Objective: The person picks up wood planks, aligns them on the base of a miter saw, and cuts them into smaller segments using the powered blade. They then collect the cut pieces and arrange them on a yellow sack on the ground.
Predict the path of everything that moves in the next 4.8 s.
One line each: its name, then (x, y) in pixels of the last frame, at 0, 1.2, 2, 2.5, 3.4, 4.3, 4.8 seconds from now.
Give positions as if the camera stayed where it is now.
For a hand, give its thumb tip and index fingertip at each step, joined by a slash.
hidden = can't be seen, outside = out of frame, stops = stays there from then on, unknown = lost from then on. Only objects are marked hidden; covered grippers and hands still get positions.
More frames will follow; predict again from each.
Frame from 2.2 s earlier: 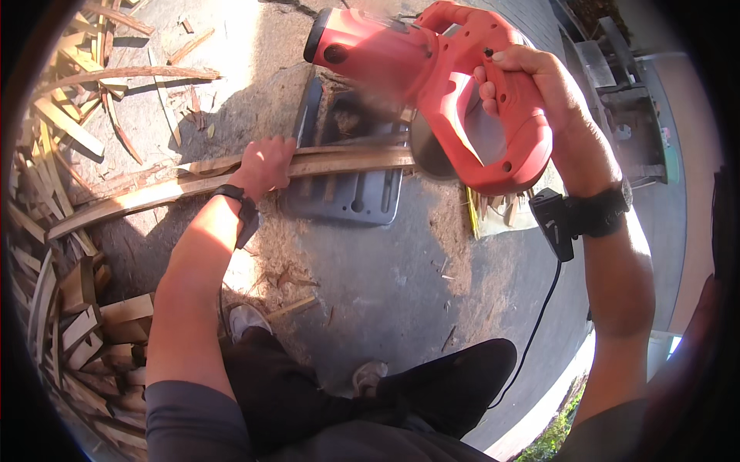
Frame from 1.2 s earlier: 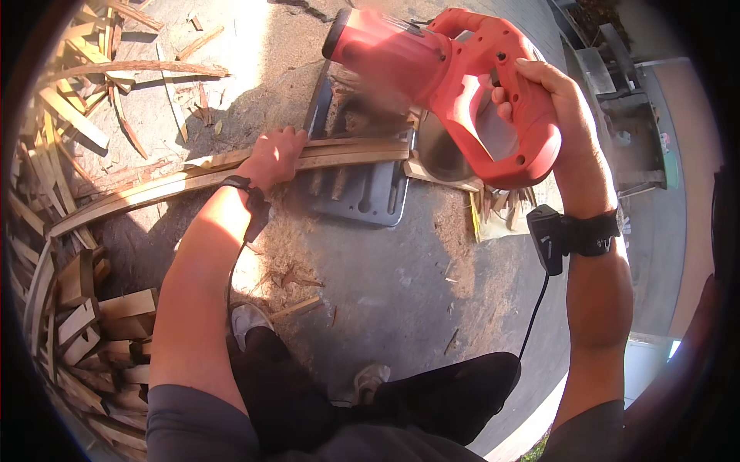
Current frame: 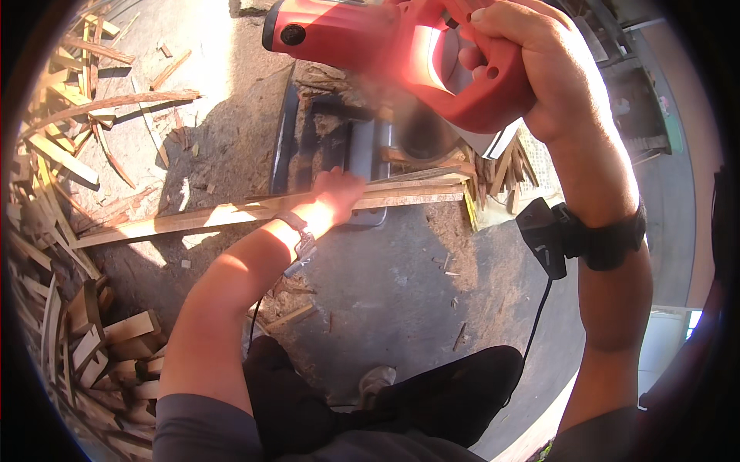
red and silver miter saw head: (422, 58) (417, 58) (415, 46) (405, 43) (398, 89) (406, 34) (413, 13)
bunch of long wood planks: (277, 208) (246, 168) (247, 168) (241, 169) (233, 168) (236, 178) (247, 198)
left hand: (335, 206)/(346, 190) (311, 162)/(318, 141) (289, 174)/(275, 150) (288, 172)/(273, 151) (290, 170)/(274, 148) (279, 186)/(274, 160) (321, 157)/(322, 124)
right hand: (483, 23)/(450, 6) (480, 17)/(451, 5) outside (471, 28)/outside (429, 80)/(420, 59) outside outside

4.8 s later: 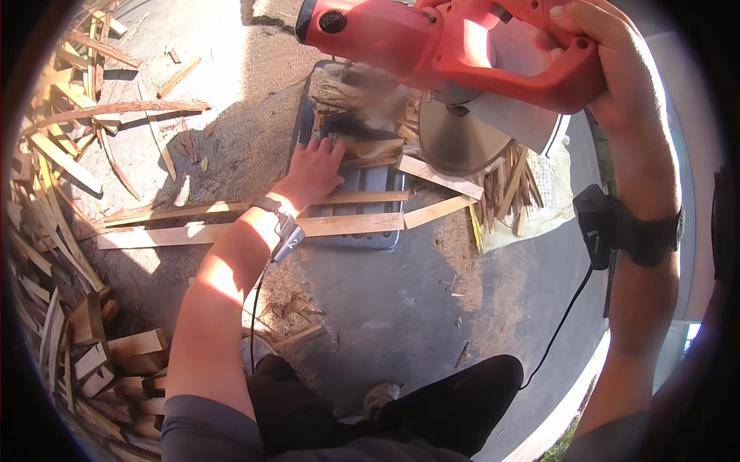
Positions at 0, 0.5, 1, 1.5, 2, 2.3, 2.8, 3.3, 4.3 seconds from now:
red and silver miter saw head: (462, 60) (481, 89) (505, 104) (475, 96) (472, 91) (470, 88) (462, 74) (438, 100) (440, 118)
bunch of long wood planks: (254, 219) (254, 219) (254, 219) (254, 219) (254, 205) (265, 219) (323, 185) (318, 180) (316, 169)
orange knotty wood scrap: (364, 150) (345, 146) (502, 277) (532, 250) stops
left hand: (336, 179)/(339, 145) (307, 175)/(303, 165) (451, 316)/(450, 285) (214, 230)/(222, 178) (192, 223)/(195, 204) (199, 225)/(202, 207) (322, 195)/(326, 172) (306, 194)/(303, 162) (292, 183)/(286, 150)
right hand: (576, 13)/(550, 3) (559, 17)/(547, 24) (562, 40)/(547, 43) (580, 35)/(570, 27) unknown

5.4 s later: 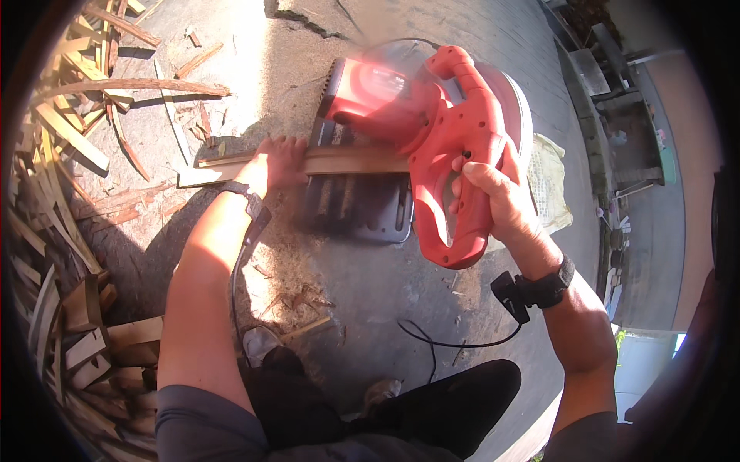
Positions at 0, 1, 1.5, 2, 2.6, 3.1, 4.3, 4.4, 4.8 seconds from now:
red and silver miter saw head: (445, 136) (479, 111) (467, 113) (452, 134) (432, 151) (456, 123) (457, 87) stops
bunch of long wood planks: (318, 162) (364, 193) (379, 186) (371, 183) (350, 179) (341, 181) (302, 254) (280, 253) (288, 263)
left hand: (301, 173)/(297, 148) (326, 200)/(336, 158) (339, 190)/(336, 166) (343, 189)/(337, 166) (341, 183)/(335, 163) (334, 192)/(328, 166) (279, 269)/(264, 250) (246, 275)/(243, 250) (225, 292)/(227, 268)
right hand: (470, 160)/(471, 133) (546, 95)/(527, 79) (539, 90)/(520, 77) (488, 134)/(481, 111) (439, 192)/(450, 156) (519, 104)/(493, 92) (471, 461)/(469, 450) outside (443, 405)/(445, 400)

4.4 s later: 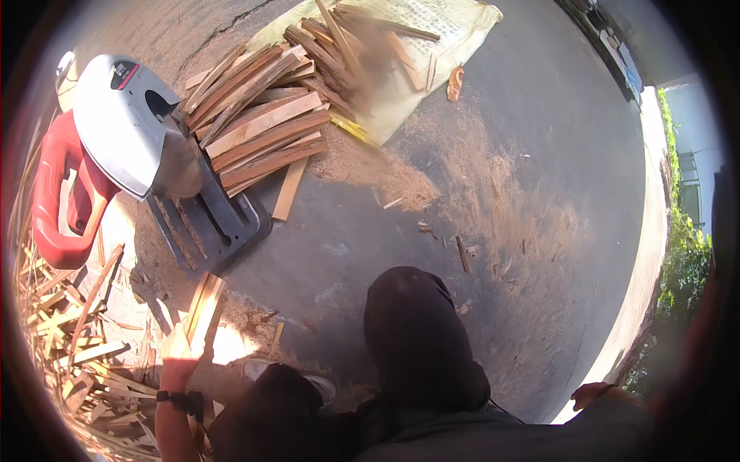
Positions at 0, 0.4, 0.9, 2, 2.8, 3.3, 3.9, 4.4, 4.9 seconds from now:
bunch of long wood planks: (201, 314) (208, 317) (294, 280) (344, 220) (352, 17) (356, 39) (354, 56) (358, 56) (366, 39)
orange knotty wood scrap: (454, 83) (454, 83) (454, 83) (454, 83) (456, 90) (437, 68) (384, 46) stops
short dark wood stick: (462, 254) (462, 254) (452, 252) (592, 188) hidden hidden (403, 62) stops
dark bark-edged wood slat: (399, 27) (399, 27) (399, 27) (399, 27) (399, 27) (399, 27) (378, 36) (389, 41) (392, 42)
left hand: (200, 341)/(188, 328) (195, 361)/(185, 347) (250, 318)/(236, 301) (344, 248)/(329, 236) (352, 28)/(345, 38) (356, 44)/(348, 59) (356, 67)/(341, 79) (365, 71)/(343, 78) (370, 65)/(353, 65)
right hand: (571, 404)/(567, 391) (504, 309)/(506, 299) (449, 263)/(455, 258) (585, 202)/(584, 204) (451, 102)/(462, 100) (441, 79)/(442, 79) (405, 45)/(406, 37) (394, 56)/(396, 57) (365, 24)/(363, 23)

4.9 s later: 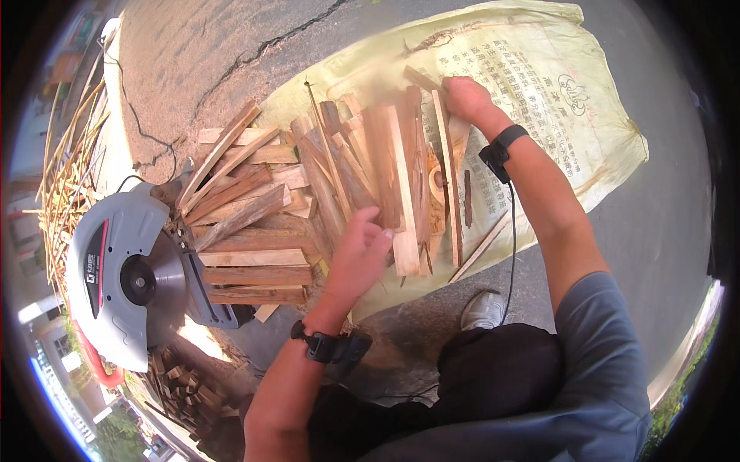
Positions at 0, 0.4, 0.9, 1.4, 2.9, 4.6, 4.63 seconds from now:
thin wood stick: (481, 246) (481, 246) (477, 238) (393, 222) stops
bunch of wide cut wood pieces: (254, 271) (254, 271) (254, 271) (254, 271) (264, 305) (295, 309) (293, 310)
left hand: (386, 232)/(372, 209) (335, 230)/(334, 223) (341, 237)/(342, 235) (351, 294)/(350, 294) (295, 306)/(306, 298) (296, 316)/(306, 305) (294, 317)/(305, 305)
right hand: (449, 94)/(449, 88) (447, 119)/(453, 104) (492, 215)/(508, 189) (371, 193)/(368, 155) (288, 321)/(286, 284) (304, 317)/(307, 298) (302, 317)/(307, 298)

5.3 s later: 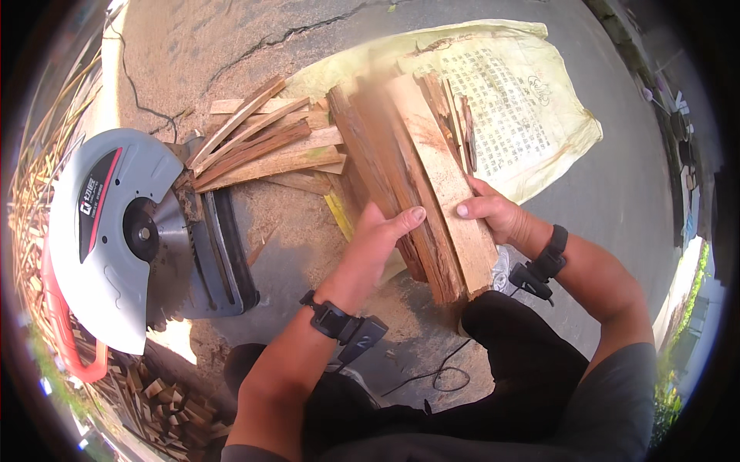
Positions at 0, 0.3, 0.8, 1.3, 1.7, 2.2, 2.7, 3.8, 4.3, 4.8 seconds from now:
long pointed wood strip: (376, 147) (376, 147) (376, 147) (376, 147) (376, 147) (382, 137) (381, 125) hidden hidden hidden
bunch of wide cut wood pieces: (416, 185) (453, 121) (438, 118) (444, 130) stops
bunch of narrow cut wood slats: (264, 144) (264, 144) (264, 144) (264, 144) (264, 144) (264, 144) (264, 144) (265, 160) (248, 150) (295, 117)
left hand: (423, 209)/(404, 186) (464, 125)/(434, 109) (427, 170)/(410, 156) (273, 271)/(262, 255) (293, 239)/(288, 234) (315, 224)/(313, 222) (273, 180)/(276, 202) (276, 161)/(292, 153) (230, 146)/(254, 130) (279, 106)/(305, 93)
right hand: (458, 210)/(432, 176) (471, 126)/(453, 112) (461, 137)/(460, 114) (478, 105)/(472, 97) (463, 84)/(448, 73) (379, 108)/(385, 110) (361, 80)/(369, 68) (267, 141)/(285, 130) (246, 126)/(258, 136) (336, 106)/(330, 109)

